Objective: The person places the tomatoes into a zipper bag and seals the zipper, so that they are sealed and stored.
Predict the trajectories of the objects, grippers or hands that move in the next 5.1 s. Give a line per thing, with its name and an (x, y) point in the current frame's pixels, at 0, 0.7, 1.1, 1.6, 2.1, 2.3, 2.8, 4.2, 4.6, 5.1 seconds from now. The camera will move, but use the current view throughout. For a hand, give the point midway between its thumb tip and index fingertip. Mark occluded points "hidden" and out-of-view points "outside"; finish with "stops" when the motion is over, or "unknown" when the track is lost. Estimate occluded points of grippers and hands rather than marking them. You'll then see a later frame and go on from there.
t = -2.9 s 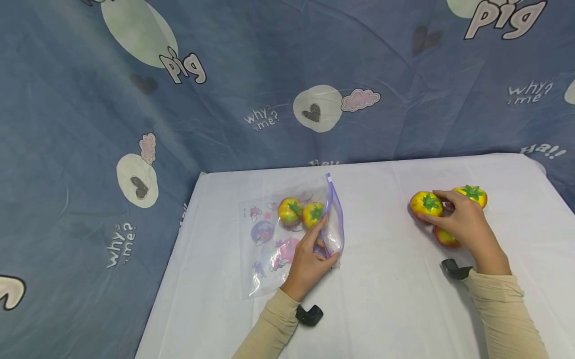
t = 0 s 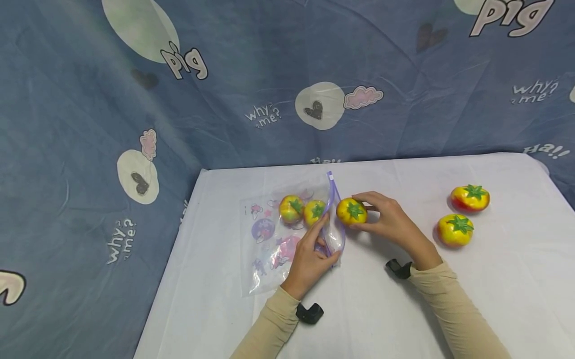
yellow-red tomato: (351, 211) (342, 214) (336, 217) (333, 216) (327, 217) (325, 216) (319, 214) (313, 211) stops
yellow-red tomato: (291, 208) (289, 208) (282, 208) (281, 207) (276, 207) (275, 207) (270, 207) (263, 207) stops
yellow-red tomato: (315, 212) (314, 211) (308, 213) (306, 212) (300, 213) (299, 214) (293, 214) (288, 213) stops
right hand: (343, 213) (332, 216) (324, 217) (329, 216) (326, 217) (324, 218) (319, 216) (315, 213) (318, 214) (328, 214)

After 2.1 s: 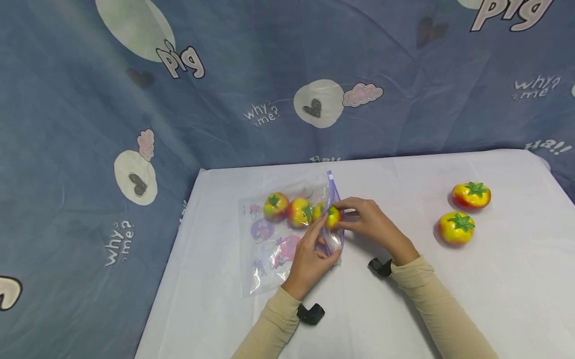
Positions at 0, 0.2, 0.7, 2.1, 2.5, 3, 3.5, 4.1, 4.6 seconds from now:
yellow-red tomato: (327, 216) (325, 215) (319, 213) (312, 210) stops
yellow-red tomato: (276, 206) (274, 206) (270, 206) (263, 207) stops
yellow-red tomato: (300, 212) (298, 213) (293, 213) (287, 213) stops
right hand: (326, 217) (324, 217) (319, 215) (315, 212) (318, 213) (328, 213) (346, 216) (375, 217) (407, 213)

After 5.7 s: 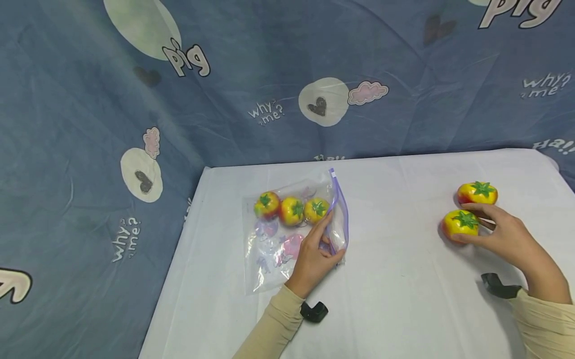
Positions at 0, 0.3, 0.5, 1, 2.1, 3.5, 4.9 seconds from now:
yellow-red tomato: (316, 210) (316, 210) (316, 210) (316, 210) (316, 210) (316, 210) (300, 223)
yellow-red tomato: (461, 225) (459, 224) (459, 224) (448, 221) (400, 222) (345, 214) (330, 220)
yellow-red tomato: (291, 211) (291, 211) (291, 211) (291, 211) (291, 211) (291, 211) (271, 226)
right hand: (448, 220) (447, 221) (448, 220) (438, 219) (391, 221) (335, 215) (330, 218)

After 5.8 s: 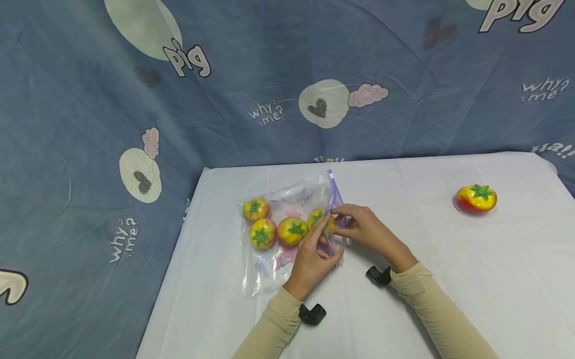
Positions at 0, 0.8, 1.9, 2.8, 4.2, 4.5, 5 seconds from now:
right hand: (323, 222) (321, 224) (320, 226) (346, 212) (436, 193) (458, 188) (475, 189)

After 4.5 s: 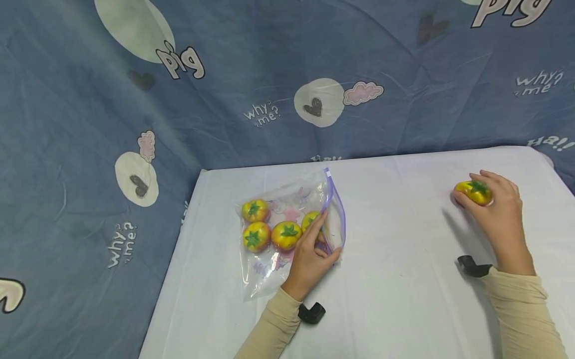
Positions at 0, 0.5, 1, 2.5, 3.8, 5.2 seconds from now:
yellow-red tomato: (287, 235) (287, 235) (287, 235) (287, 235) (287, 235) (281, 221)
yellow-red tomato: (314, 224) (314, 224) (314, 224) (314, 224) (314, 224) (306, 209)
yellow-red tomato: (473, 193) (474, 194) (474, 194) (408, 198) (339, 225) (327, 225)
right hand: (454, 184) (472, 185) (473, 188) (404, 197) (333, 226) (324, 224)

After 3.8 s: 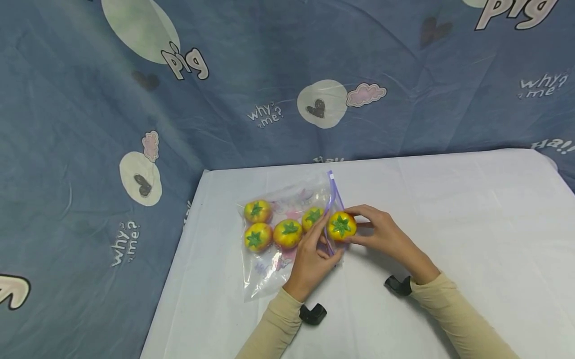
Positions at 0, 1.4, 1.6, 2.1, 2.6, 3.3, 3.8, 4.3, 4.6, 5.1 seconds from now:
yellow-red tomato: (287, 234) (283, 221) stops
yellow-red tomato: (314, 219) (309, 210) (307, 209) (306, 205) stops
yellow-red tomato: (341, 226) (329, 227) (325, 226) (318, 225) (312, 225) stops
left hand: (328, 231) (329, 232) (328, 232) (329, 232) (329, 232) (329, 232) (331, 233) (330, 231) (322, 226) (312, 222)
right hand: (336, 227) (326, 225) (324, 224) (320, 225) (316, 223) (315, 222) (321, 225) (338, 224) (344, 226) (344, 243)

